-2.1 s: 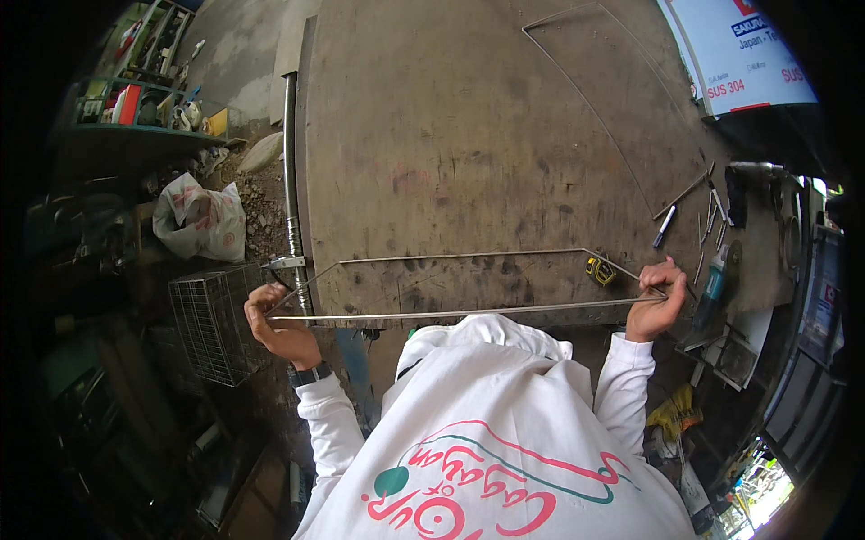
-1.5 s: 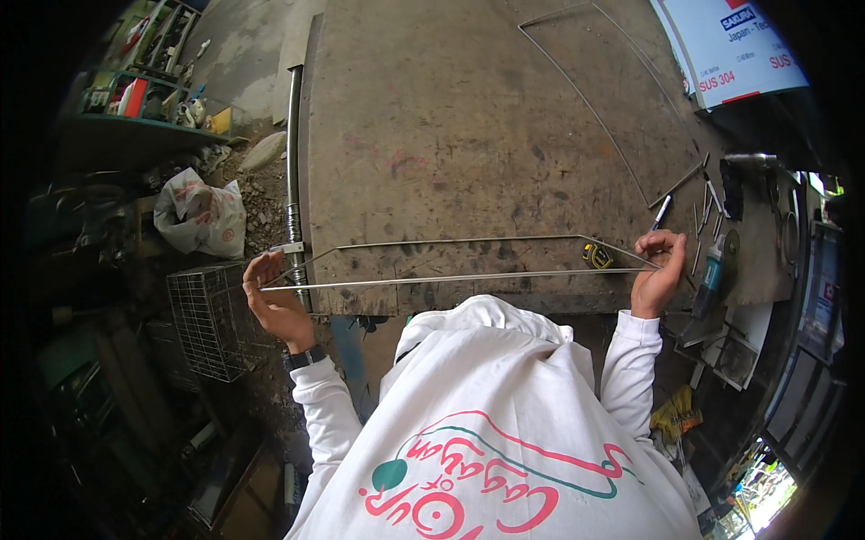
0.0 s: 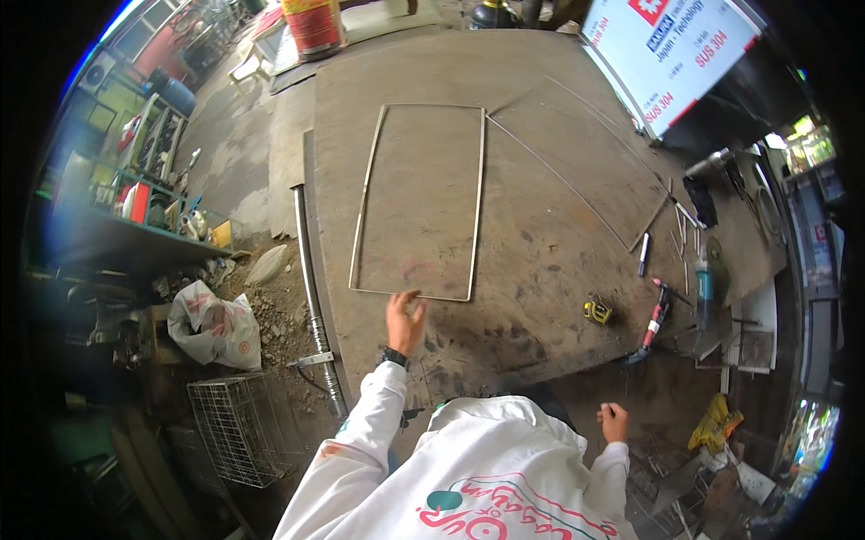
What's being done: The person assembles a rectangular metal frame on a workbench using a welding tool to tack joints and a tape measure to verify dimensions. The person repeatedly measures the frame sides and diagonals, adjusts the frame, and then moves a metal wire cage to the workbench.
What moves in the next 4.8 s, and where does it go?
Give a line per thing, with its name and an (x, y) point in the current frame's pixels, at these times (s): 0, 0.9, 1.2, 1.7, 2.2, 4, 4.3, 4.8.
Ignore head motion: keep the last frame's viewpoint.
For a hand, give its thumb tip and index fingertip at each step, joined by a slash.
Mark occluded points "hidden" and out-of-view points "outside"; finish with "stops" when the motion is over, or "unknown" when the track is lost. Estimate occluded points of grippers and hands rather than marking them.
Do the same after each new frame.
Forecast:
rectangular metal rod frame: (422, 200) (424, 248) stops
yellow and black tape measure: (597, 312) (535, 386) (539, 395) (496, 306) (491, 289) (499, 271) (498, 268) (535, 391)
left hand: (424, 302)/(419, 294) (520, 381)/(525, 375) (521, 375)/(523, 373) (423, 149)/(421, 129) (429, 143)/(436, 132) (419, 137)/(424, 129) (420, 135)/(425, 126) (413, 126)/(413, 118)
right hand: (601, 403)/(599, 406) (520, 404)/(534, 373) (525, 408)/(538, 389) (492, 290)/(489, 305) (487, 274)/(485, 290) (481, 272)/(486, 284) (481, 269)/(486, 282) (522, 391)/(520, 396)

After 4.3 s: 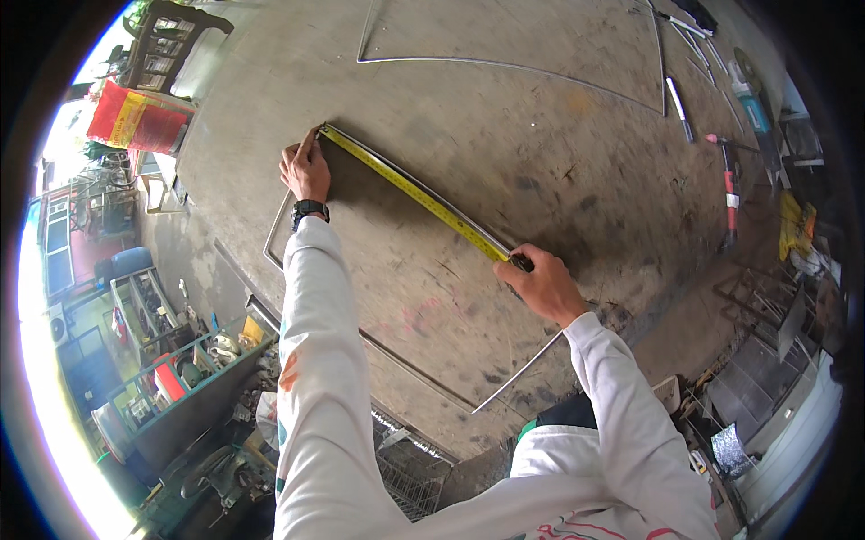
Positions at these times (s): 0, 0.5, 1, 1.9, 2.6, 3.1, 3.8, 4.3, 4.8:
yellow and black tape measure: (520, 265) (632, 364) (620, 368) (605, 381) (571, 405) (548, 425) (530, 429) (528, 431) (588, 408)
left hand: (316, 142)/(314, 129) (304, 136)/(299, 128) (294, 135)/(290, 126) (314, 233)/(291, 225) (459, 379)/(407, 389) (458, 375)/(401, 381) stops
right hand: (498, 266)/(514, 265) (619, 362)/(619, 360) (611, 359)/(611, 364) (587, 392)/(599, 369) (551, 420)/(572, 382) (527, 437)/(552, 407) (506, 436)/(538, 413) (502, 437)/(534, 414) (570, 396)/(567, 387)

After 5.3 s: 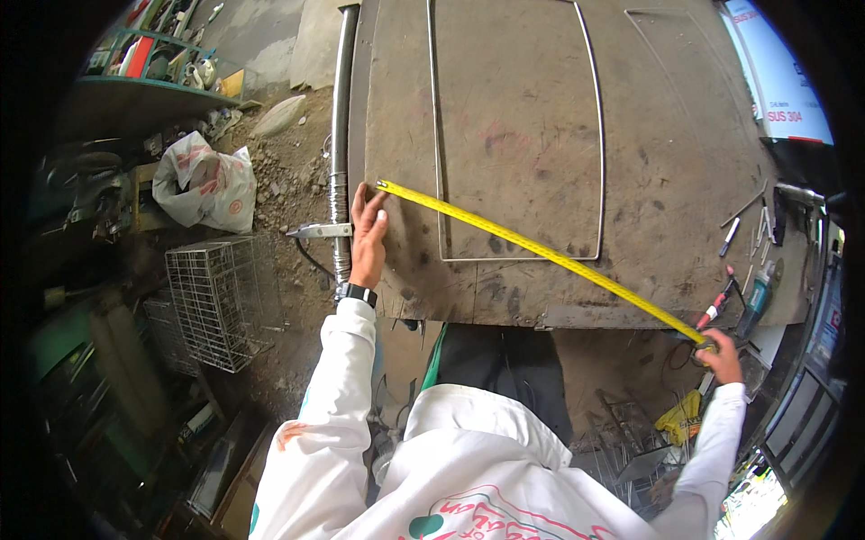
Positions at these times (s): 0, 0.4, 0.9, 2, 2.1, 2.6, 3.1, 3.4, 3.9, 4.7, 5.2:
yellow and black tape measure: (707, 350) (756, 292) (752, 241) (732, 258) (731, 259) (733, 272) (756, 190) (753, 129) (734, 106) (715, 90) (710, 89)
left hand: (385, 212)/(387, 190) (394, 245)/(387, 219) (423, 256)/(439, 243) (399, 257)/(411, 242) (400, 257)/(411, 243) (407, 263)/(416, 251) (382, 51)/(384, 45) (420, 11)/outside (404, 12)/outside stops
right hand: (699, 355)/(703, 338) (749, 304)/(748, 283) (748, 256)/(744, 238) (724, 263)/(729, 248) (724, 263)/(730, 251) (727, 272)/(731, 257) (748, 158)/(748, 169) (736, 92)/(738, 103) (714, 74)/(718, 83) (698, 53)/(708, 62) (697, 57)/(705, 62)

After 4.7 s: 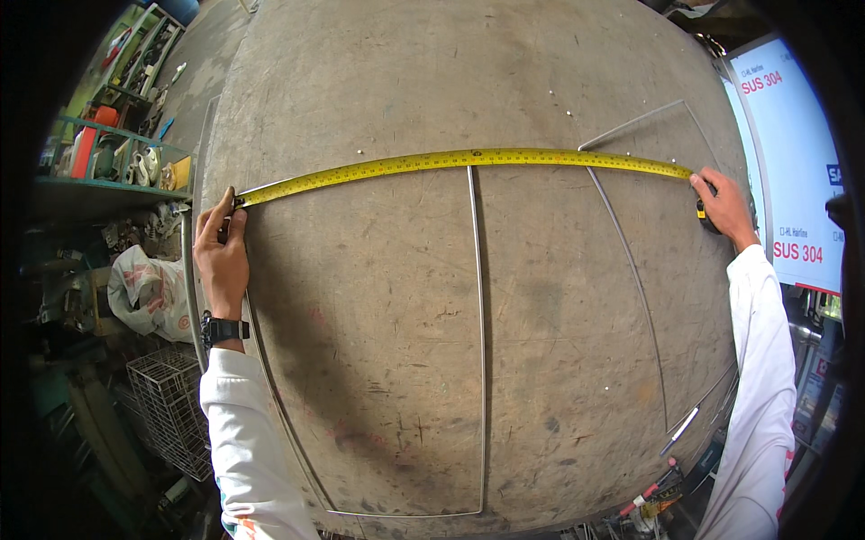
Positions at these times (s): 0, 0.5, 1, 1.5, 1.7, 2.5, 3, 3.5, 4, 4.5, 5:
rectangular metal rod frame: (372, 344) (372, 344) (372, 344) (375, 339) (363, 360) (292, 258) (300, 277) stops
rectangular rod frame with overlapping ends: (676, 263) (676, 263) (676, 263) (676, 263) (676, 263) (676, 263) (676, 263) (676, 263) (667, 260) (677, 313) (489, 387)
yellow and black tape measure: (707, 213) (703, 209) (657, 513) outside outside outside outside (677, 506) (727, 454) stops
left hand: (239, 213)/(232, 186) (250, 212)/(239, 185) (301, 428)/(291, 411) (452, 480)/(447, 471) (438, 473)/(435, 468) (384, 365)/(379, 352) (527, 445)/(530, 434) (385, 518)/(395, 523) (392, 512)/(392, 509) (402, 520)/(403, 516) (384, 489)/(392, 469)
right hand: (694, 177)/(706, 186) (691, 180)/(700, 182) (650, 487)/(629, 470) (580, 524)/(575, 510) (582, 532)/(582, 513) (549, 519)/(545, 516) (609, 509)/(612, 504) (681, 347)/(688, 341) (672, 300)/(681, 289) (664, 339)/(656, 342) (584, 534)/(573, 523)

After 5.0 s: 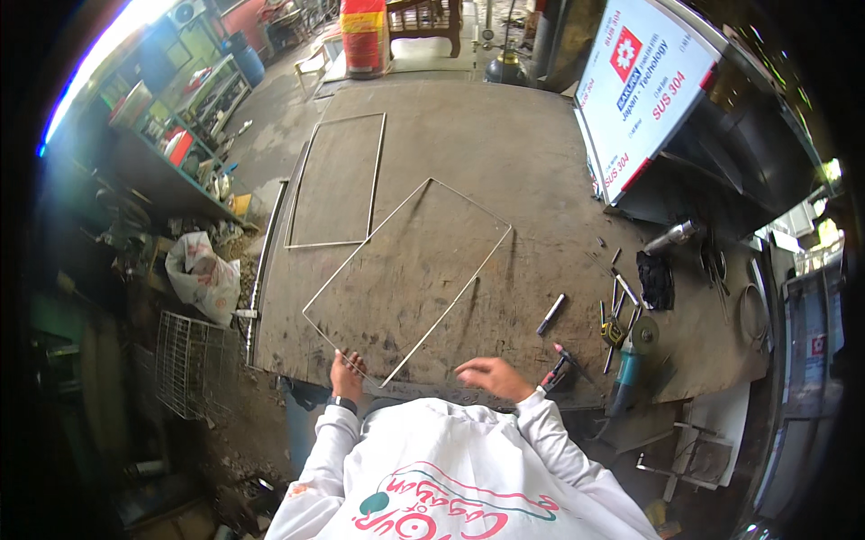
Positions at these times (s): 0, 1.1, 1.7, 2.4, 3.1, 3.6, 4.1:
rectangular rod frame with overlapping ends: (408, 279) (383, 290) (406, 310) (433, 327) (406, 330) (408, 333) (402, 347)
yellow and black tape measure: (612, 333) (612, 333) (608, 331) (514, 391) (479, 440) (483, 426) (410, 366)
left hand: (334, 350)/(345, 347) (300, 350)/(308, 351) (254, 334)/(272, 332) (331, 340)/(322, 338) (284, 279)/(299, 276) (301, 314)/(301, 310) (401, 370)/(404, 367)
right hand: (464, 377)/(457, 373) outside (603, 343)/(617, 323) (528, 394)/(529, 380) (500, 450)/(493, 432) (509, 424)/(491, 412) (407, 387)/(411, 358)

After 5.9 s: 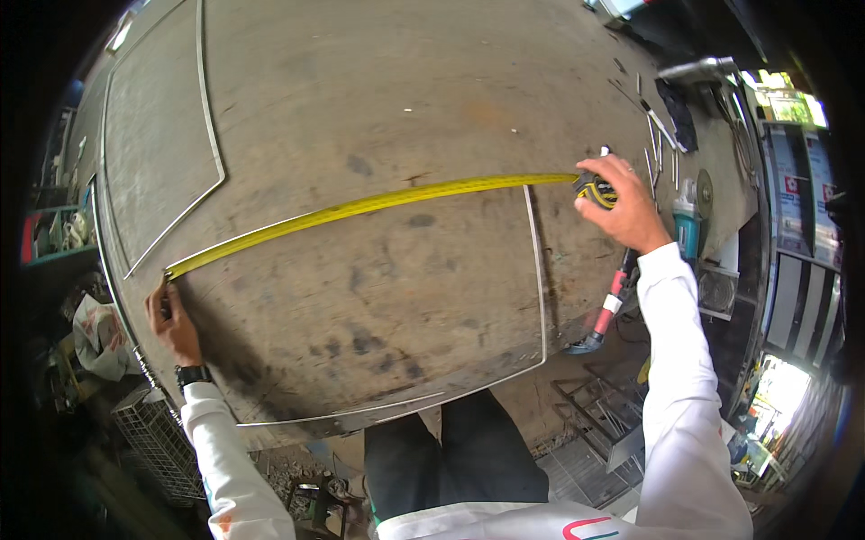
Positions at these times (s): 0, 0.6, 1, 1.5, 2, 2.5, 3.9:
yellow and black tape measure: (596, 193) (600, 192) (597, 197) (593, 197) (591, 198) (590, 202) (603, 221)
left hand: (172, 283)/(166, 274) (151, 286)/(146, 275) (152, 287)/(146, 278) (151, 289)/(146, 280) (150, 290)/(145, 280) (150, 295)/(146, 287) (209, 323)/(185, 308)
right hand: (569, 199)/(574, 166) (587, 201)/(591, 169) (583, 204)/(590, 174) (581, 203)/(589, 173) (576, 201)/(588, 171) (573, 203)/(587, 173) (586, 223)/(595, 202)

